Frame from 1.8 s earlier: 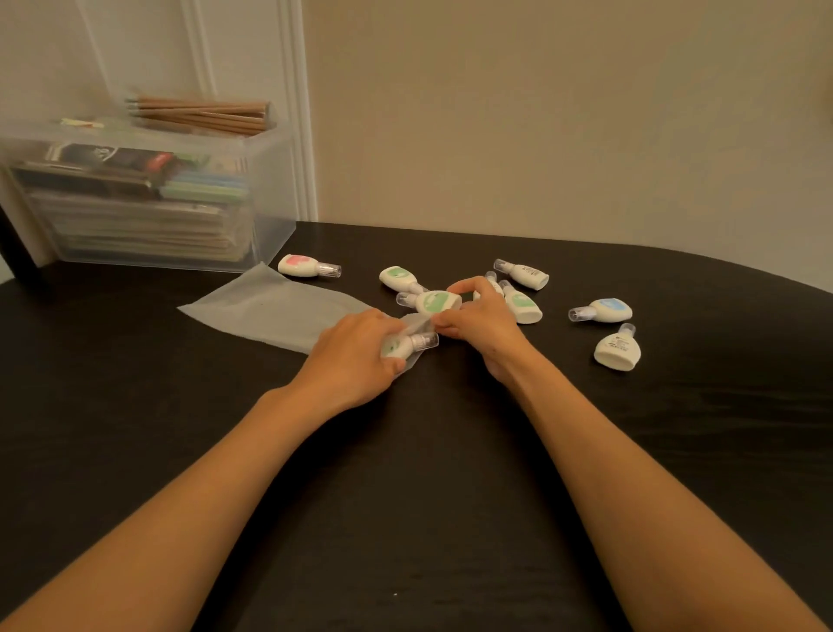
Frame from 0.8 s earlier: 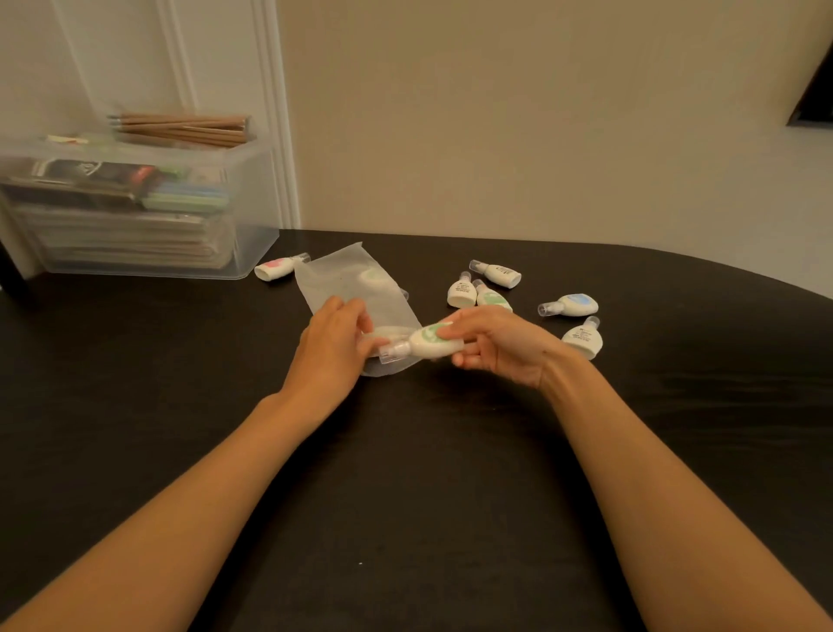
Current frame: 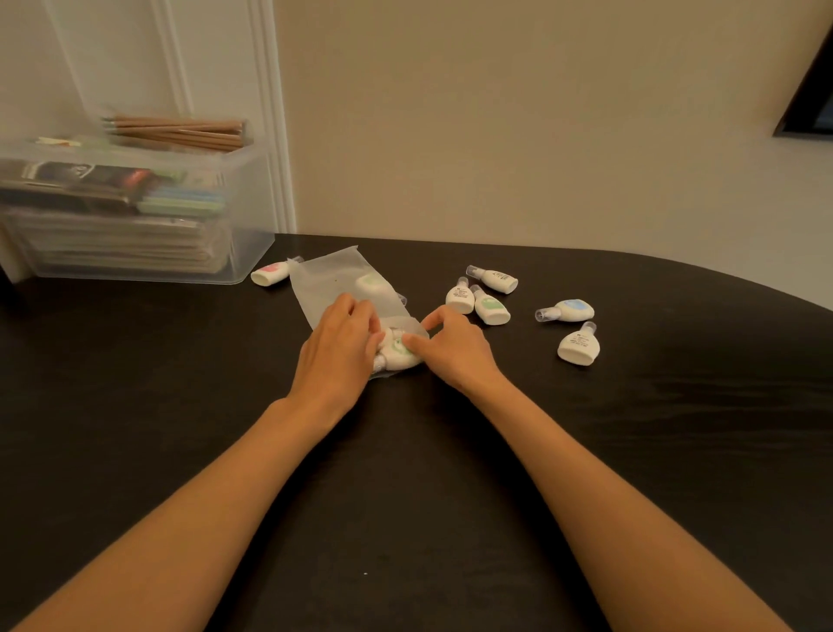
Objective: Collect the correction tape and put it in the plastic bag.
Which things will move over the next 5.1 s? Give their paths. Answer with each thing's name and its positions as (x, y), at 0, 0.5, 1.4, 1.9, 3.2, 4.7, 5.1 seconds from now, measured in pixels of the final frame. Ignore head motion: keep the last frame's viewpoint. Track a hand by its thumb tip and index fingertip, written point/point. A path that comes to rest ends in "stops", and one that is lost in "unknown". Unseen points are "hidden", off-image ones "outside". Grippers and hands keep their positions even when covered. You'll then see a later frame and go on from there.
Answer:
translucent plastic bag: (351, 295) (363, 299) (384, 306) (377, 303) (366, 291) (383, 292) (384, 287)
green-label correction tape: (394, 351) (385, 331) (387, 311) (387, 308) hidden hidden hidden
pink-label correction tape: (459, 297) (459, 297) (456, 291) (451, 304) (406, 336) hidden hidden
green-label correction tape: (375, 285) (375, 285) (375, 285) (375, 285) (375, 285) (375, 285) (420, 281)
left hand: (381, 321)/(376, 323) (399, 335)/(371, 324) (358, 318)/(361, 311) (361, 318)/(367, 303) (402, 315)/(394, 319) (368, 319)/(368, 318) (372, 298)/(367, 303)
right hand: (400, 332)/(417, 330) (418, 328)/(424, 335) (446, 304)/(446, 283) (457, 296)/(461, 290) (419, 339)/(426, 329) (425, 321)/(416, 323) (420, 296)/(430, 295)

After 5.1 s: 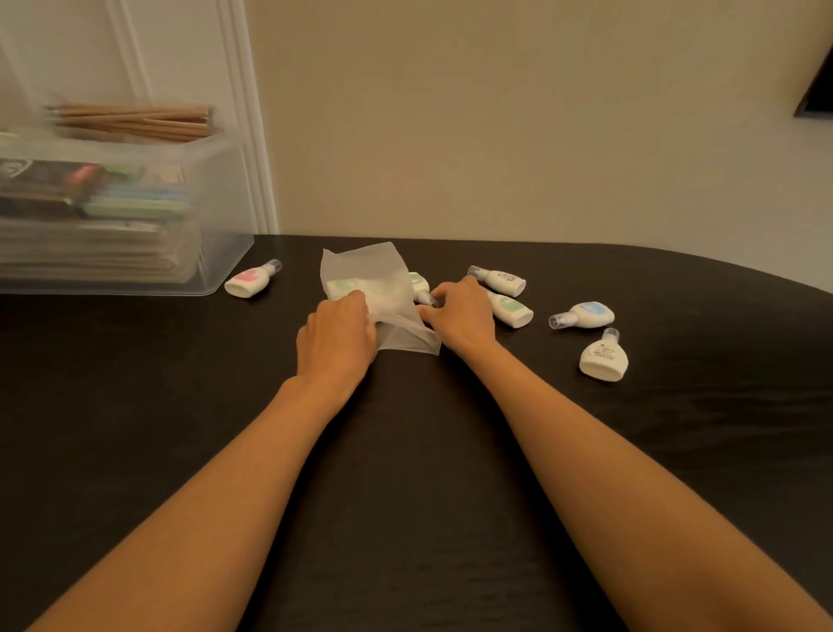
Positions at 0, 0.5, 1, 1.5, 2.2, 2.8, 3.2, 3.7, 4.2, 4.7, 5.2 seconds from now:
translucent plastic bag: (377, 295) (371, 281) (364, 283) (368, 285) (386, 296) (388, 294) (377, 284) (383, 284) (390, 291) stops
green-label correction tape: (419, 288) (422, 300) (406, 308) hidden hidden hidden hidden hidden hidden hidden hidden
green-label correction tape: (510, 310) (510, 310) (510, 310) (510, 310) (483, 306) (477, 312) (440, 308) (404, 317) (401, 323) (404, 321) hidden
left hand: (364, 308)/(358, 314) (363, 293)/(370, 303) (379, 302)/(383, 316) (392, 317)/(374, 297) (362, 305)/(366, 300) (381, 295)/(386, 301) (386, 302)/(389, 303) (382, 300)/(386, 308) (419, 326)/(385, 300) (389, 307)/(392, 282) (396, 304)/(384, 307)
right hand: (418, 303)/(429, 300) (451, 300)/(447, 320) (406, 308)/(421, 312) (422, 322)/(425, 319) (476, 316)/(482, 278) (482, 291)/(464, 295) (431, 319)/(430, 306) (423, 322)/(398, 312) (463, 319)/(460, 341) (435, 313)/(419, 292) (435, 316)/(415, 309)

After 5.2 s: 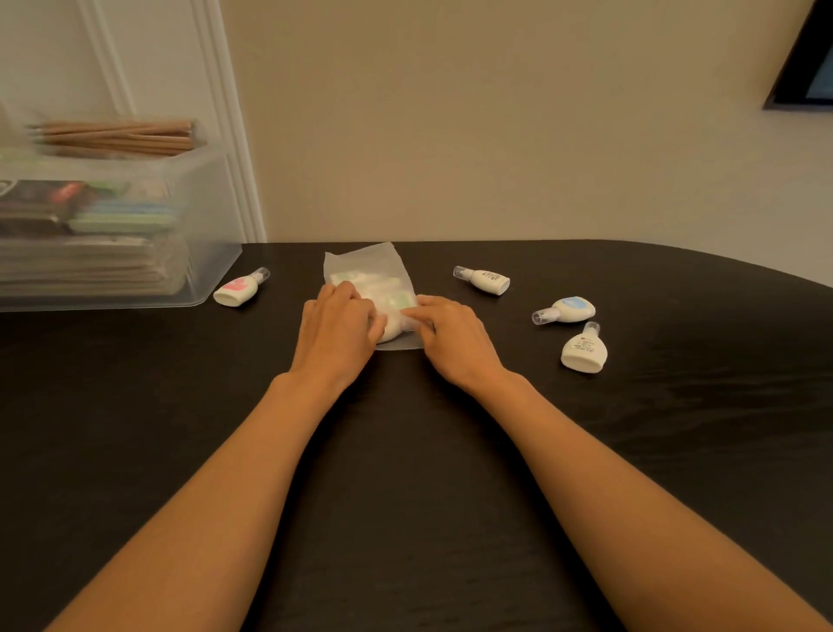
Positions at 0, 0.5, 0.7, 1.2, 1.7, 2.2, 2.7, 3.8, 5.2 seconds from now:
translucent plastic bag: (377, 291) (373, 289) (374, 292) (369, 293) (364, 321) (387, 367) (389, 359) (396, 361) (393, 353)
pink-label correction tape: hidden hidden hidden (347, 285) (342, 304) (369, 333) hidden hidden (377, 303)
left hand: (382, 307)/(371, 310) (370, 321)/(362, 321) (376, 323)/(353, 298) (350, 328)/(360, 299) (340, 379)/(369, 362) (357, 289)/(371, 302) (366, 307)/(374, 322) (380, 308)/(370, 326) (372, 319)/(379, 322)
right hand: (420, 317)/(401, 311) (418, 336)/(414, 343) (416, 331)/(413, 337) (413, 330)/(411, 340) (420, 360)/(418, 357) (431, 303)/(413, 308) (404, 300)/(394, 315) (411, 315)/(402, 313) (408, 318)/(399, 322)

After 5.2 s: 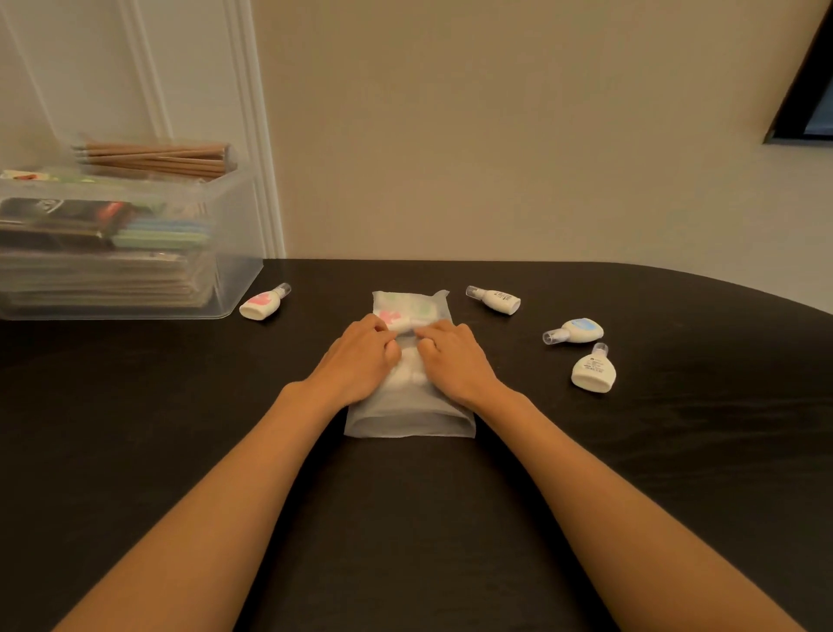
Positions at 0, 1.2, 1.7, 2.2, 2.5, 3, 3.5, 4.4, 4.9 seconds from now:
left hand: (392, 336)/(396, 339) (391, 344)/(416, 345) (397, 340)/(426, 338) (413, 373)/(393, 387) (394, 381)/(401, 373) (391, 360)/(416, 335) (378, 296)/(380, 325) (415, 333)/(376, 332) (404, 354)/(379, 361)
right hand: (426, 335)/(415, 338) (440, 344)/(444, 367) (446, 348)/(440, 356) (418, 390)/(427, 393) (437, 380)/(437, 376) (464, 361)/(456, 344) (474, 311)/(479, 301) (427, 326)/(449, 323) (441, 343)/(448, 357)

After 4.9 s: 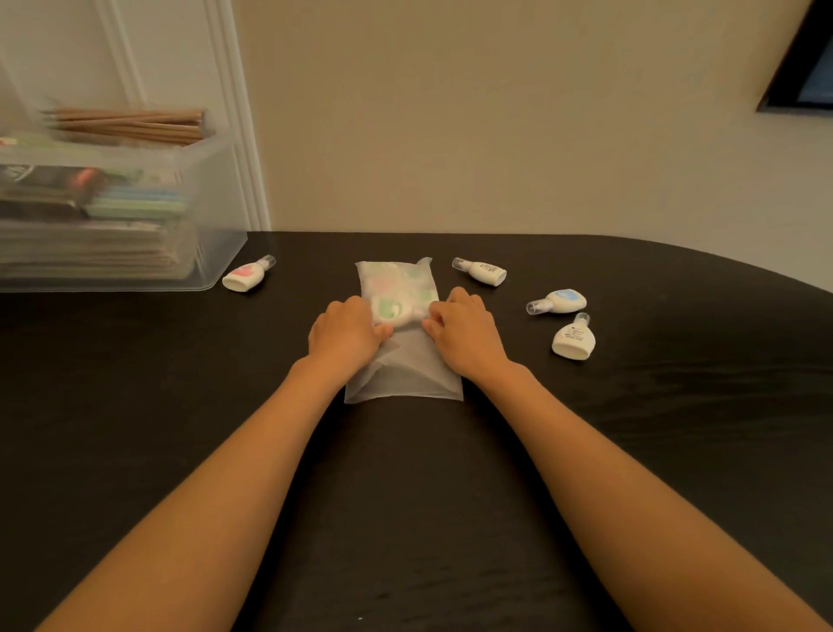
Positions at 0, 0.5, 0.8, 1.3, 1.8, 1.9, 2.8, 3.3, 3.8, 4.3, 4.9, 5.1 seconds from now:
translucent plastic bag: (402, 331) (424, 335) (445, 338) (446, 322) (425, 306) (425, 307) (423, 308) (434, 310) (438, 302) (417, 293) stops
pink-label correction tape: (387, 286) (389, 289) (400, 295) (410, 299) hidden hidden hidden hidden hidden hidden hidden hidden
pink-label correction tape: (574, 339) (567, 342) (563, 344) (542, 333) (504, 349) (501, 350) (492, 332) (465, 344) (461, 308) (431, 299) (421, 285) (417, 281)
left hand: (388, 324)/(364, 332) (425, 324)/(411, 290) (461, 324)/(432, 303) (474, 342)/(451, 372) (462, 310)/(460, 328) (468, 321)/(464, 323) (444, 341)/(433, 331) (429, 337)/(415, 286) (432, 287)/(429, 275) (396, 284)/(391, 258) (437, 301)/(393, 282) (398, 288)/(392, 285)
right hand: (425, 314)/(432, 327) (551, 310)/(546, 289) (576, 346)/(545, 318) (535, 335)/(557, 365) (512, 335)/(518, 352) (506, 349)/(511, 359) (512, 326)/(510, 351) (489, 346)/(485, 349) (466, 306)/(477, 321) (443, 297)/(449, 300) (443, 298)/(443, 309) (436, 292)/(438, 302)

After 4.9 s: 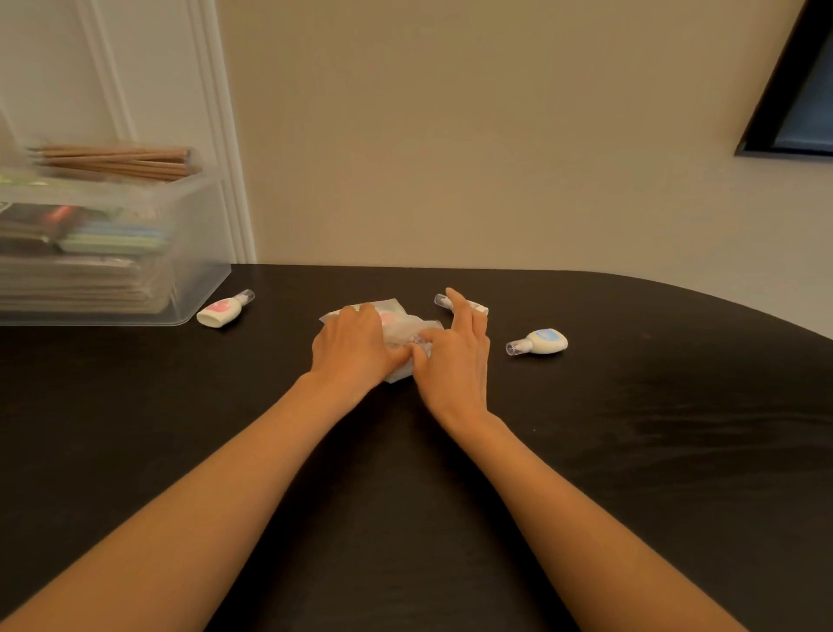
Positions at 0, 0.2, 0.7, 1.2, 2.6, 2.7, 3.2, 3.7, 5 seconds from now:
translucent plastic bag: (392, 334) (391, 332) (378, 325) (385, 332) (389, 364) (385, 363) (397, 366) (390, 363) (384, 354)
pink-label correction tape: (394, 324) (390, 320) (383, 302) (379, 301) (391, 322) (393, 322) (396, 318) (391, 313) (393, 301)
left hand: (412, 341)/(369, 320) (372, 327)/(367, 323) (368, 321)/(367, 337) (357, 323)/(349, 304) (374, 341)/(380, 322) (372, 336)/(380, 319) (385, 329)/(381, 313) (387, 323)/(370, 323) (359, 303)/(353, 319)
right hand: (417, 338)/(418, 349) (410, 332)/(413, 341) (398, 323)/(396, 332) (420, 339)/(404, 315) (390, 332)/(397, 296) (390, 332)/(396, 304) (398, 333)/(410, 298) (419, 317)/(417, 322) (408, 308)/(420, 322)

